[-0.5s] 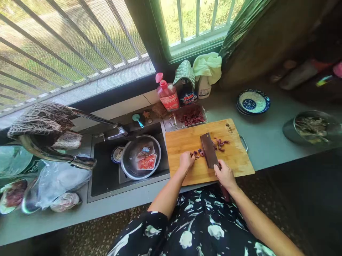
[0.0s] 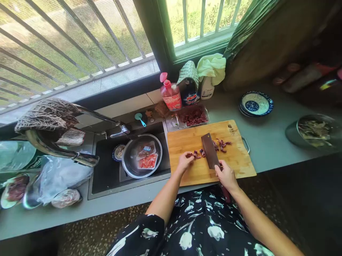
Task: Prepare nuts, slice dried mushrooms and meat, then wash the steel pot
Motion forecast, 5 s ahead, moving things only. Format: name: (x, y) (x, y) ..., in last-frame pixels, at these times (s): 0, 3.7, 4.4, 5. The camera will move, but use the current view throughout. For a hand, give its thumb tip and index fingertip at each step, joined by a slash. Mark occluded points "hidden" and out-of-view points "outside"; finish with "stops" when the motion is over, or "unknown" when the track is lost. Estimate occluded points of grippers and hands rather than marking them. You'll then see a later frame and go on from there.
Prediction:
cleaver with dark red handle: (212, 156) (210, 153) (203, 155) (197, 156)
right hand: (216, 166)/(216, 163) (218, 164)/(216, 160) (208, 167)/(207, 164) (204, 167)/(202, 164)

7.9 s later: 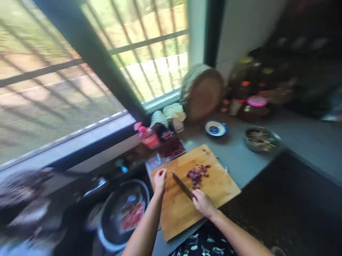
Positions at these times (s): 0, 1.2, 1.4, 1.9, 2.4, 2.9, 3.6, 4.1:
cleaver with dark red handle: (185, 188) (187, 184) (193, 179) (191, 180) (184, 185) (182, 187) (182, 188) (190, 180)
small piece of red meat: hidden (165, 180) (177, 188) (176, 188) (180, 192) (180, 194) (178, 194) (180, 189)
left hand: (166, 170)/(166, 171) (168, 177)/(166, 176) (178, 185)/(178, 188) (178, 189)/(178, 189) (178, 192)/(181, 191) (180, 194)/(182, 192) (179, 194)/(181, 193) (182, 188)/(180, 186)
right hand: (195, 198)/(191, 198) (197, 192)/(194, 190) (200, 189)/(198, 189) (196, 192)/(196, 190) (190, 197)/(188, 195) (188, 199)/(187, 198) (189, 201)/(189, 202) (198, 188)/(198, 191)

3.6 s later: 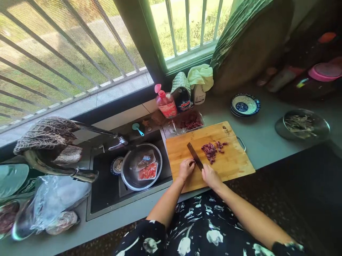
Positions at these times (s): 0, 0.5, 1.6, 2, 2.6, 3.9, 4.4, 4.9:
cleaver with dark red handle: (197, 159) (207, 154) (211, 137) stops
bunch of dried mushrooms: (300, 124) (300, 124) (300, 124) (297, 121) (292, 122) (307, 115) (309, 115) (326, 110)
small piece of red meat: (192, 163) (195, 159) (200, 156) stops
left hand: (194, 164)/(196, 163) (198, 159)/(196, 157) (204, 154)/(200, 152) unknown
right hand: (205, 172)/(204, 172) (218, 163)/(217, 165) (267, 128)/(265, 122) (292, 131)/(294, 113) (298, 128)/(294, 118) (311, 121)/(305, 111) (306, 123)/(305, 112) (323, 115)/(322, 106)

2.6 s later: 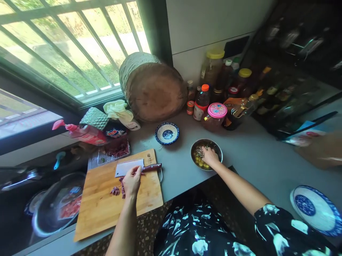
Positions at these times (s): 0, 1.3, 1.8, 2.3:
bunch of dried mushrooms: (201, 152) (204, 148) (207, 148) (212, 145)
left hand: (140, 168)/(139, 167) (195, 145)/(204, 147) (202, 145)/(206, 146) (206, 154)/(206, 154)
right hand: (204, 158)/(202, 148) (206, 154)/(205, 144) (205, 155)/(206, 144) (209, 150)/(210, 141)

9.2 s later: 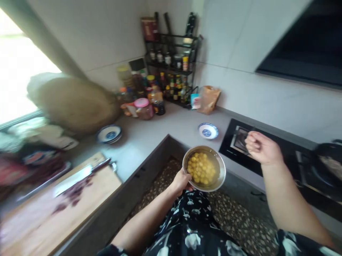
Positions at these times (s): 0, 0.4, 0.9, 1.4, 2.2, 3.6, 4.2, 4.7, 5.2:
small steel pot: (204, 169) (90, 226) outside outside outside outside outside outside outside
left hand: (191, 181)/(192, 172) outside/(78, 241) outside unknown
right hand: (255, 137)/(245, 136) (74, 236)/(78, 214) outside outside outside outside outside outside outside

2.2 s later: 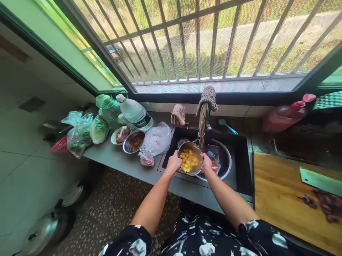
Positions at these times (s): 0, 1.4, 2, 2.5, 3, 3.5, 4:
small steel pot: (190, 159) (194, 157) (193, 159) (192, 157) (190, 155) (187, 155) (183, 155)
left hand: (181, 161)/(179, 154) (185, 161)/(181, 153) (183, 162)/(181, 153) (183, 159)/(180, 149) (184, 157)/(181, 145) (186, 157)/(184, 146) (185, 159)/(181, 147)
right hand: (203, 154)/(201, 153) (187, 159)/(187, 159) (225, 152)/(225, 152) (203, 152)/(202, 149) (201, 152)/(199, 150) (198, 153)/(196, 150) (193, 154)/(192, 150)

